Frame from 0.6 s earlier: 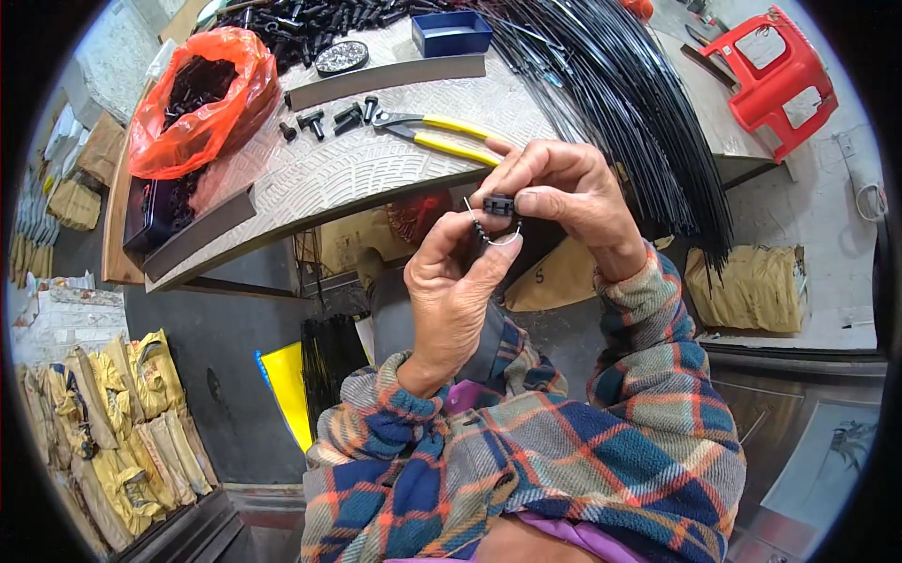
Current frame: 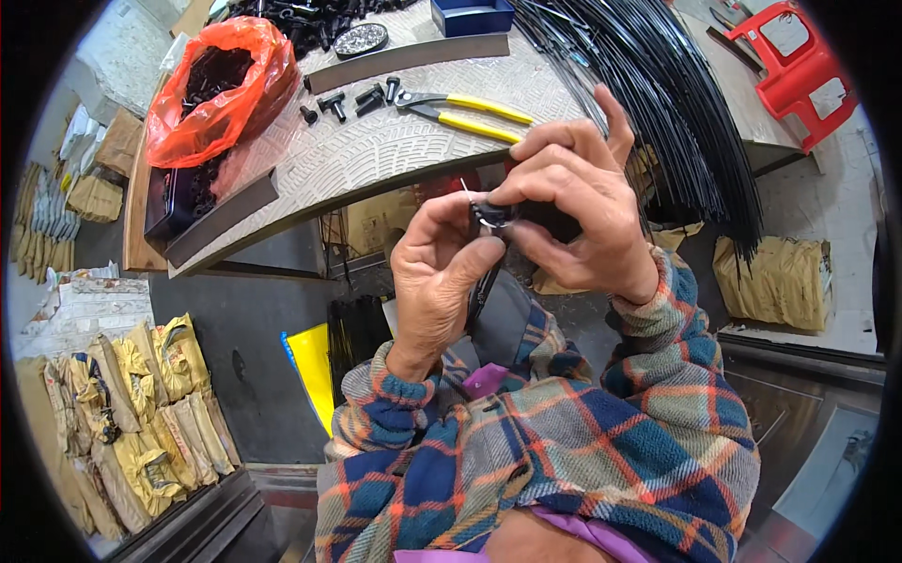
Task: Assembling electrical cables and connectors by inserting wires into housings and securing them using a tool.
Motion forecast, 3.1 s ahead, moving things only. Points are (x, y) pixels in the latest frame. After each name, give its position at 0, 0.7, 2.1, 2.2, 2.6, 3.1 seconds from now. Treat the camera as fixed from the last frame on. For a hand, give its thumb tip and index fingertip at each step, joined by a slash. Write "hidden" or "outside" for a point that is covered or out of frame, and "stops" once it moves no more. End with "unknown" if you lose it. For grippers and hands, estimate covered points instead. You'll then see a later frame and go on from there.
black plastic ring hub: (492, 214) (467, 249) (377, 337) (379, 334) (377, 303) (350, 362)
bunch of black rods threaded on a silver wire: (492, 234) (477, 272) (396, 338) (397, 341) (394, 312) (370, 358)
left hand: (493, 245)/(480, 198) (458, 275)/(447, 230) (372, 357)/(373, 325) (375, 355)/(372, 325) (373, 328)/(362, 298) (365, 370)/(341, 329)
right hand: (514, 217)/(510, 200) (480, 279)/(476, 247) (397, 348)/(397, 303) (397, 348)/(395, 309) (390, 324)/(392, 292) (397, 346)/(381, 329)

